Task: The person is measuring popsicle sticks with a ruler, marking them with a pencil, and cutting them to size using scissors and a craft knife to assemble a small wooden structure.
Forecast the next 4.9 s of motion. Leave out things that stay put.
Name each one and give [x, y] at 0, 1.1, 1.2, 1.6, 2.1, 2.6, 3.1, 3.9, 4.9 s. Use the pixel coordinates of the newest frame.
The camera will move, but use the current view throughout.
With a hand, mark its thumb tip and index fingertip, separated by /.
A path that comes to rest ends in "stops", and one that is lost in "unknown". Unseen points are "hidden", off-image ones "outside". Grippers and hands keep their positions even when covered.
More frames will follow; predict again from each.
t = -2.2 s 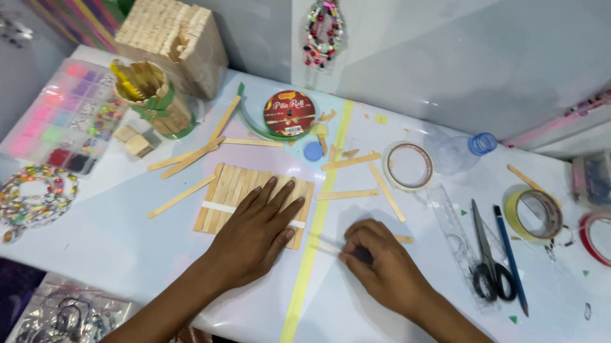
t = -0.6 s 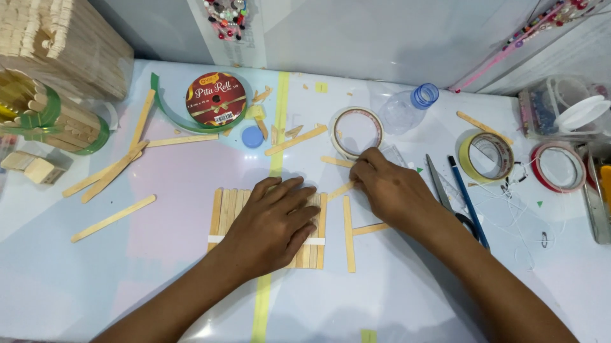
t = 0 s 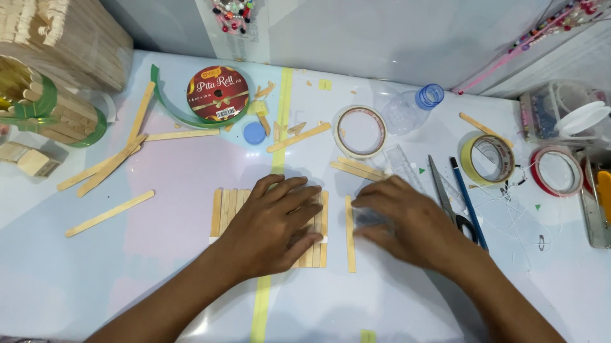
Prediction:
wooden popsicle stick: [350, 234] [333, 227] stops
wooden popsicle stick: hidden [354, 223] [354, 223] [361, 216] [359, 230] [344, 226] stops
wooden popsicle stick: [360, 172] [360, 172] [360, 172] [360, 172] [360, 172] [360, 172] [360, 172] [365, 179] [368, 195]
wooden popsicle stick: [368, 169] [368, 169] [368, 169] [368, 169] [368, 169] [368, 169] [368, 169] [372, 175] [375, 194]
left hand: [318, 236]/[320, 210] [328, 250]/[334, 213] [328, 250]/[333, 218] stops
right hand: [360, 229]/[348, 208] [358, 226]/[352, 219] [358, 226]/[353, 220] [365, 218]/[366, 217] [363, 230]/[349, 201] [342, 248]/[341, 195] [338, 248]/[336, 198] [380, 191]/[381, 180] [383, 209]/[387, 207]

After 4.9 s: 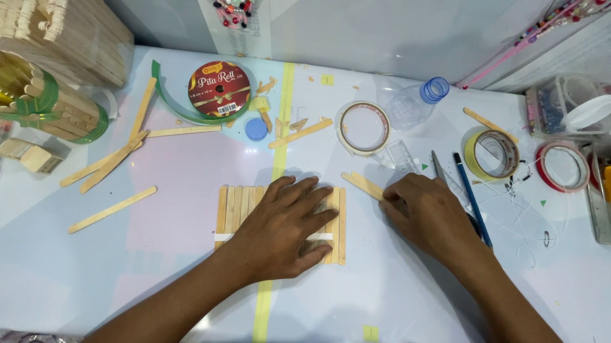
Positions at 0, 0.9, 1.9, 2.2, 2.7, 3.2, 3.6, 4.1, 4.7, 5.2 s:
taped popsicle stick panel: [274, 225] [274, 225] [274, 225] [275, 224] [283, 206] [281, 214] [284, 210] stops
wooden popsicle stick: [335, 226] [335, 226] [335, 226] [335, 226] [343, 208] [341, 216] [344, 213] stops
wooden popsicle stick: [342, 226] [342, 226] [342, 226] [342, 226] [342, 226] [354, 218] stops
wooden popsicle stick: [370, 191] [364, 228] [355, 227] [352, 228] [358, 213] [357, 220] [357, 216] stops
left hand: [329, 249]/[334, 215] [330, 248]/[335, 215] [329, 249]/[334, 215] [330, 248]/[336, 214] [336, 230]/[343, 199] [335, 238]/[342, 206] stops
right hand: [385, 205]/[389, 203] [369, 246]/[362, 225] [357, 251]/[354, 195] [351, 253]/[349, 199] [361, 232]/[355, 187] [356, 246]/[348, 215] [356, 239]/[348, 210] stops

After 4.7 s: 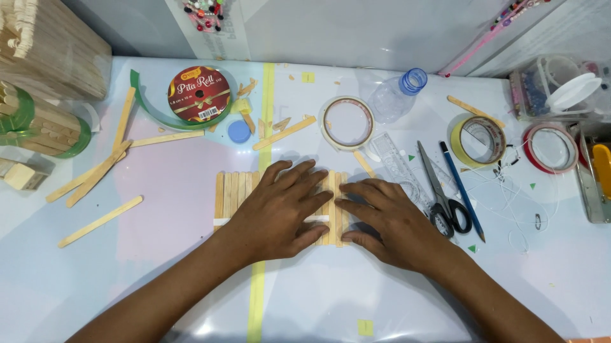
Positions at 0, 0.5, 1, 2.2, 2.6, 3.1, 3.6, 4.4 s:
clear plastic ruler: [399, 179] [399, 179] [399, 179] [354, 236] [324, 283] [292, 276] [281, 268] [285, 267]
left hand: [326, 229]/[331, 197] [327, 233]/[330, 198] [328, 236]/[331, 197] [204, 204]/[204, 192] [227, 289]/[211, 255] [239, 292]/[232, 281] [221, 283]/[212, 276] [227, 284]/[220, 271]
right hand: [343, 235]/[336, 204] [343, 234]/[336, 203] [345, 234]/[336, 198] [382, 259]/[377, 246] [369, 308]/[378, 263] [348, 286]/[340, 260] [351, 279]/[350, 262] [345, 282]/[348, 265]

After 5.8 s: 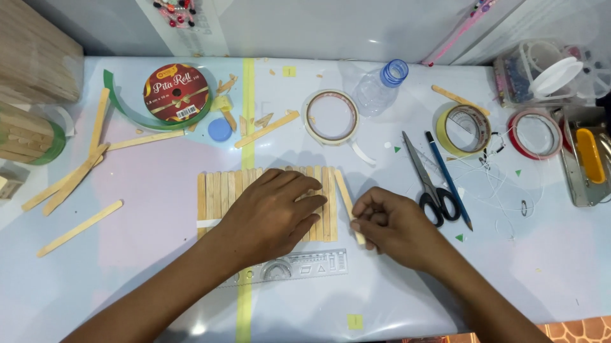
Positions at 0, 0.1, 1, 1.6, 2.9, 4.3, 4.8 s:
wooden popsicle stick: [349, 207] [347, 206] [339, 203] stops
left hand: [313, 215]/[320, 205] [312, 214]/[319, 206] [313, 223]/[320, 211] [319, 231]/[324, 217] [320, 234]/[325, 216] [290, 207]/[297, 205] [284, 214]/[288, 215]
right hand: [361, 227]/[354, 219] [354, 227]/[349, 217] [346, 231]/[334, 184] [344, 231]/[333, 182] [343, 230]/[332, 182] [356, 206]/[344, 189] [405, 185]/[400, 168]

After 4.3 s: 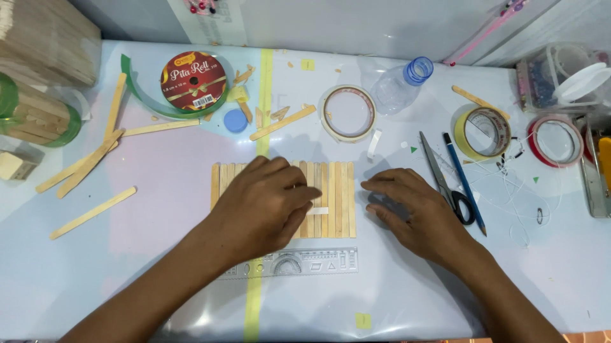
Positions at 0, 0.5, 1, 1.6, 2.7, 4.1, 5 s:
left hand: [306, 202]/[313, 200] [298, 209]/[303, 209] [303, 215]/[317, 216] [287, 198]/[296, 192] [318, 212]/[320, 188] [291, 187]/[299, 178] [287, 178]/[289, 170]
right hand: [371, 204]/[361, 186] [423, 186]/[417, 168] [390, 212]/[383, 197] [403, 213]/[399, 195] [360, 220]/[351, 178] [438, 186]/[440, 174] [420, 177]/[420, 167]

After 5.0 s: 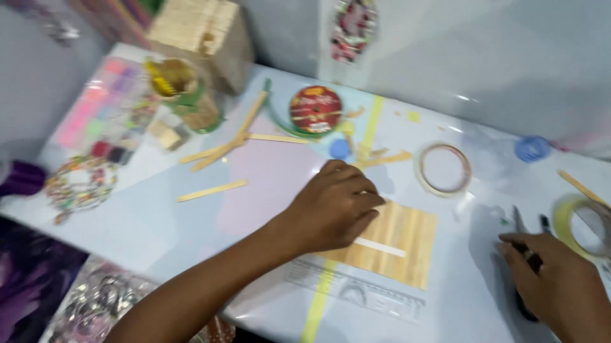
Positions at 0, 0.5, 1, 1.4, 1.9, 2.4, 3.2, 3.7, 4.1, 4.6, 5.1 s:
taped popsicle stick panel: [365, 236] [365, 236] [365, 236] [365, 236] [365, 236] [365, 236] [348, 227] [339, 234] [339, 235] [342, 233] [344, 232]
yellow and silver craft knife: [160, 80] [160, 80] [168, 87] [133, 65] [520, 207] [526, 229] [470, 271] [451, 249] [426, 257] [423, 238] [431, 238]
left hand: [377, 210]/[381, 204] [207, 135]/[209, 132] [161, 75]/[158, 57] [94, 30]/[86, 8] [429, 231]/[404, 224] [408, 241]/[417, 244] [389, 240]/[396, 227] [378, 264]/[398, 201] [364, 262]/[391, 198] [370, 257]/[390, 190] [373, 253]/[390, 194]
right hand: [504, 251]/[505, 241] [501, 238]/[502, 233] [540, 237]/[539, 234] [573, 239]/[579, 231] [490, 277]/[514, 212] [499, 258]/[497, 220] [472, 288]/[458, 294] [440, 259]/[434, 261] [413, 267]/[409, 260] [400, 247]/[397, 235] [408, 246]/[402, 235]

